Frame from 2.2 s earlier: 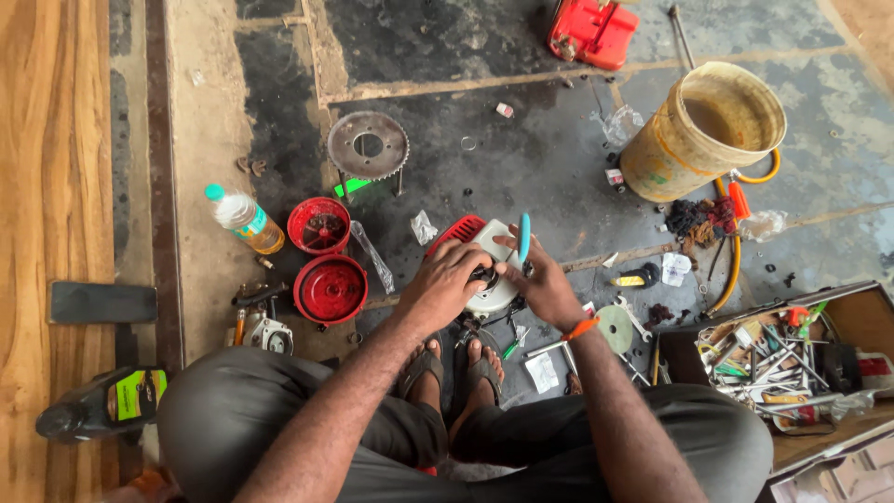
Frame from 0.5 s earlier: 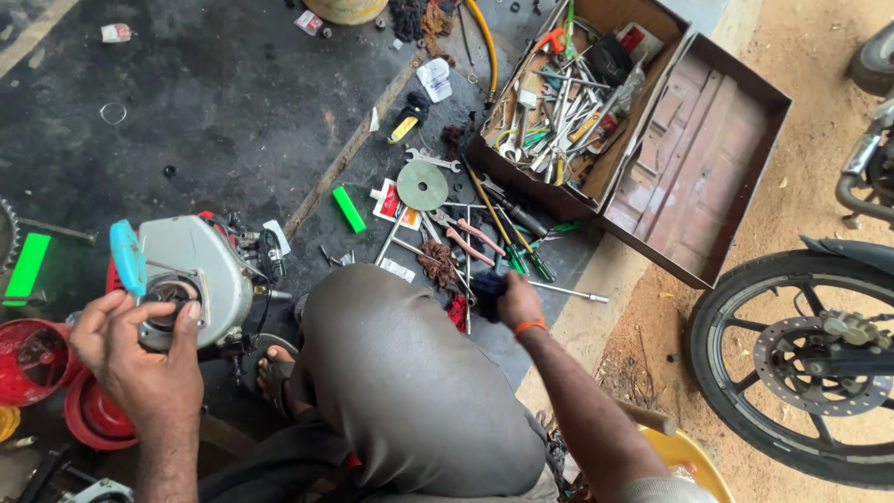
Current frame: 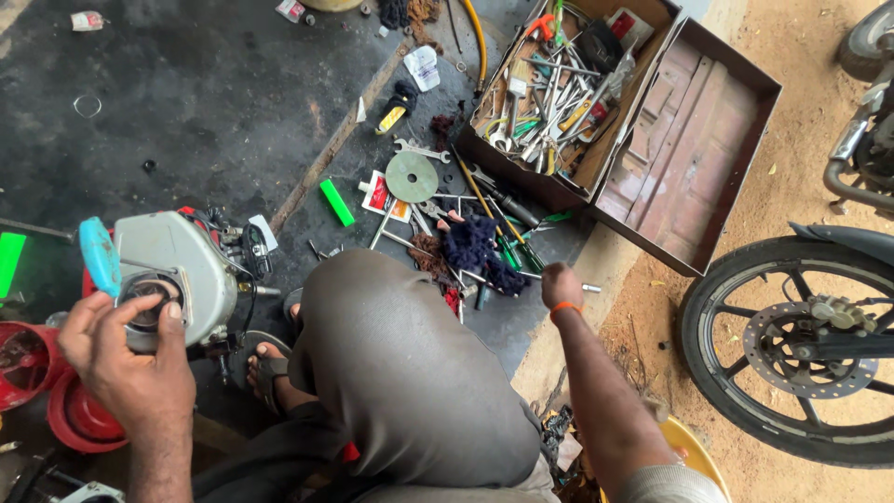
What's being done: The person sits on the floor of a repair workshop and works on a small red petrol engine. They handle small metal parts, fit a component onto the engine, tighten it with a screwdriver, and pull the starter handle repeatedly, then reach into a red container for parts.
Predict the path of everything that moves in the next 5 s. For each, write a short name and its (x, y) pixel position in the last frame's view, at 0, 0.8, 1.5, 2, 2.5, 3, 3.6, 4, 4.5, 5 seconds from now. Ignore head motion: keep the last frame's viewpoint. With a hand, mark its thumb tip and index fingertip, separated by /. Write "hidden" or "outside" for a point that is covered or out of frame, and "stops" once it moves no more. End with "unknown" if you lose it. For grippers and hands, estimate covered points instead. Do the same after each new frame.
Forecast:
small red and grey petrol engine: (168, 277) (155, 267) (162, 273) (155, 270) (148, 272) (144, 266) (148, 269) (164, 261) (159, 263) (153, 268)
long T-handle socket wrench with teal grip: (548, 279) (556, 297) (555, 253) (582, 116) (288, 77) outside outside outside outside outside
left hand: (176, 316)/(157, 309) (182, 288)/(141, 286) (183, 296)/(154, 296) (184, 280)/(157, 279) (185, 274)/(151, 273) (157, 264)/(126, 274) (248, 285)/(107, 313) (246, 284)/(115, 302) (245, 285)/(104, 301) (232, 287)/(99, 301)
right hand: (538, 260)/(539, 260) (507, 268)/(505, 260) (554, 250)/(547, 237) (574, 118)/(578, 131) outside/(375, 56) outside outside outside outside outside

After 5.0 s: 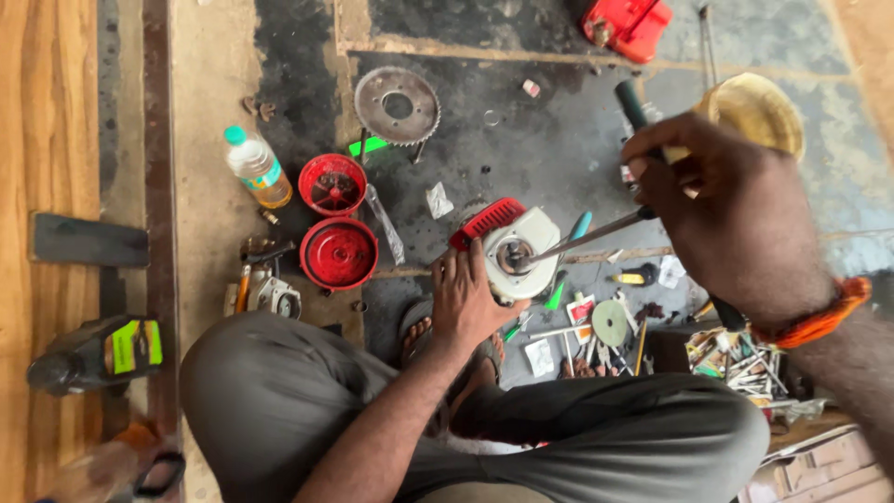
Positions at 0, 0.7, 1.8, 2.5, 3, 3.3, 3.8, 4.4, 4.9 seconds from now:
long T-handle socket wrench with teal grip: (643, 215) (643, 227) (673, 189) (621, 205) (621, 188) (622, 208) (646, 166) (630, 207) (615, 204)
right hand: (655, 173)/(641, 140) (627, 181)/(660, 201) (839, 136)/(703, 169) (682, 138)/(625, 158) (631, 143)/(615, 98) (606, 229)/(552, 185) (645, 116)/(645, 87) (613, 192)/(645, 158) (631, 124)/(669, 175)

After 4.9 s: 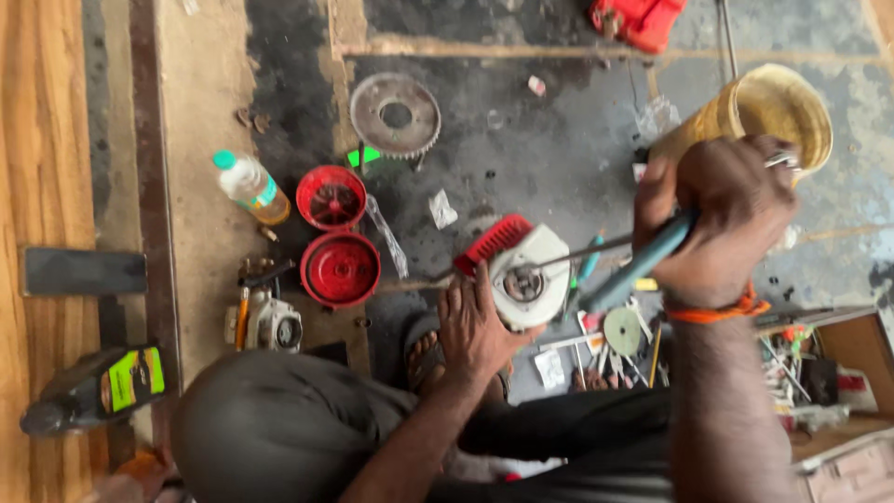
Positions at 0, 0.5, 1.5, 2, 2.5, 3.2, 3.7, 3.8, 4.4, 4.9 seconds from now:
long T-handle socket wrench with teal grip: (629, 240) (730, 203) (656, 221) (636, 227) (649, 242) (639, 215) (563, 213) (562, 210) (555, 215) (609, 205)
left hand: (539, 323)/(479, 261) (538, 326)/(479, 256) (532, 325)/(481, 253) (531, 328)/(479, 252) (531, 332)/(483, 258) (583, 285)/(557, 221) (544, 263)/(550, 246) (548, 262)/(556, 244) (546, 263)/(550, 243) (555, 255)/(548, 240)
right hand: (645, 154)/(689, 209) outside/(779, 110) (699, 171)/(681, 127) (602, 192)/(655, 190) (638, 182)/(682, 207) (597, 266)/(699, 109) outside/(818, 319) (875, 443)/(782, 345) (804, 425)/(745, 399) (643, 289)/(672, 205)

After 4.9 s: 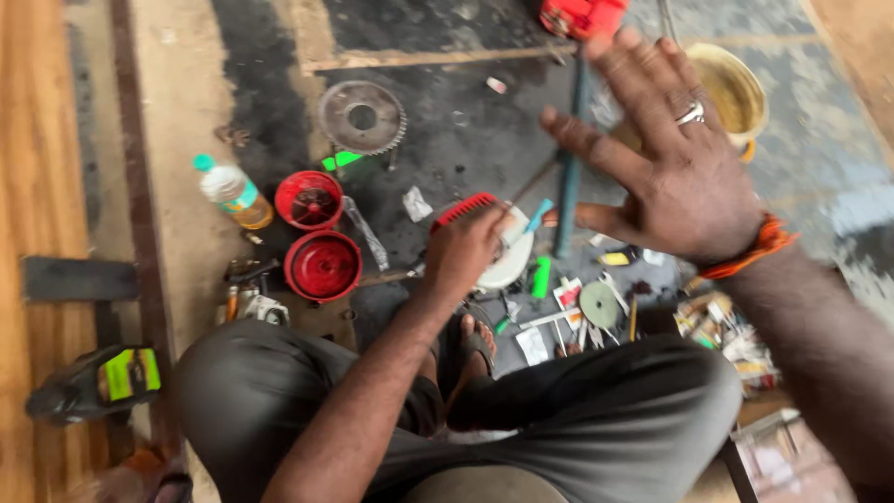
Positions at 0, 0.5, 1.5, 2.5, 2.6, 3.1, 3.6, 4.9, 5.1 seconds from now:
long T-handle socket wrench with teal grip: (552, 168) (565, 171) (601, 139) (576, 198) (574, 196) (565, 204) (577, 203) (579, 191) (567, 188)
left hand: (510, 219)/(504, 207) (507, 296)/(442, 232) stops
right hand: (563, 213)/(566, 128) (538, 200)/(563, 139) (657, 85)/(636, 84) (662, 124)/(592, 113) (657, 126)/(593, 116) (541, 193)/(597, 162) (572, 150)/(599, 158) (692, 132)/(592, 115) (607, 147)/(573, 126)

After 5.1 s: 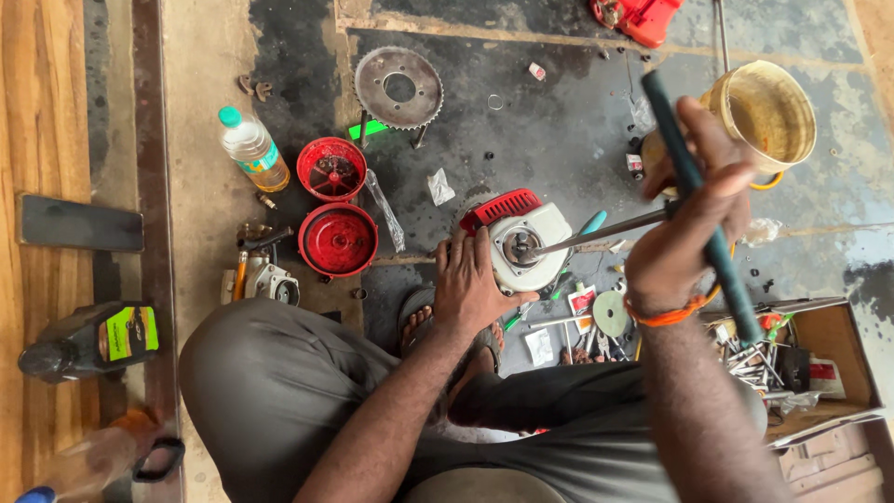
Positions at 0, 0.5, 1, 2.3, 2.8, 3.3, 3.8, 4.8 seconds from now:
long T-handle socket wrench with teal grip: (657, 217) (620, 213) (664, 193) (628, 160) (666, 151) (831, 304) (700, 372) (617, 344)
small green-handled screwdriver: (513, 321) (513, 321) (513, 321) (513, 321) (513, 321) (513, 321) (513, 321) (540, 301)
right hand: (728, 183)/(669, 146) (611, 227)/(661, 194) (718, 149)/(682, 132) (610, 189)/(651, 147) (710, 112)/(632, 124) outside/(850, 271) (557, 279)/(529, 314) (514, 326)/(533, 307)

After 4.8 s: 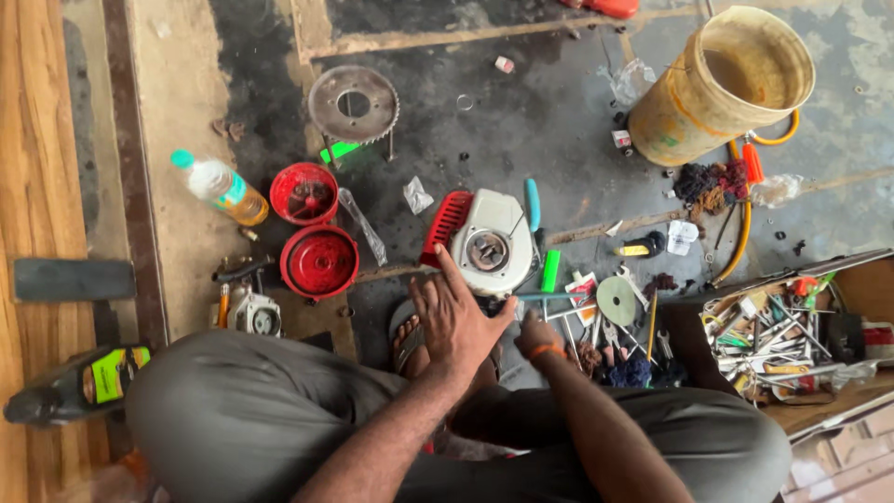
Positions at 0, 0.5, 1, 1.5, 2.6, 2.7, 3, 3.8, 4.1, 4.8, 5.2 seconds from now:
small green-handled screwdriver: (523, 299) (533, 282) (518, 276) (526, 256) (547, 265) (547, 263) (516, 274) (517, 249) (542, 256) (545, 318) hidden
left hand: (513, 301)/(433, 247) (515, 302)/(442, 243) (509, 308)/(443, 240) (490, 305)/(441, 231) (487, 301)/(446, 222) (488, 301)/(447, 222) (487, 301)/(445, 223) (486, 303)/(446, 223) (487, 296)/(447, 217) (510, 306)/(444, 230) (515, 302)/(444, 232)
right hand: (508, 328)/(527, 306) (539, 289)/(544, 280) (519, 287)/(530, 283) (545, 274)/(530, 251) (553, 270)/(554, 279) (552, 272)/(552, 280) (516, 289)/(526, 292) (521, 259)/(537, 249) (529, 265)/(532, 257) (564, 266)/(565, 258) (519, 226)/(518, 206)

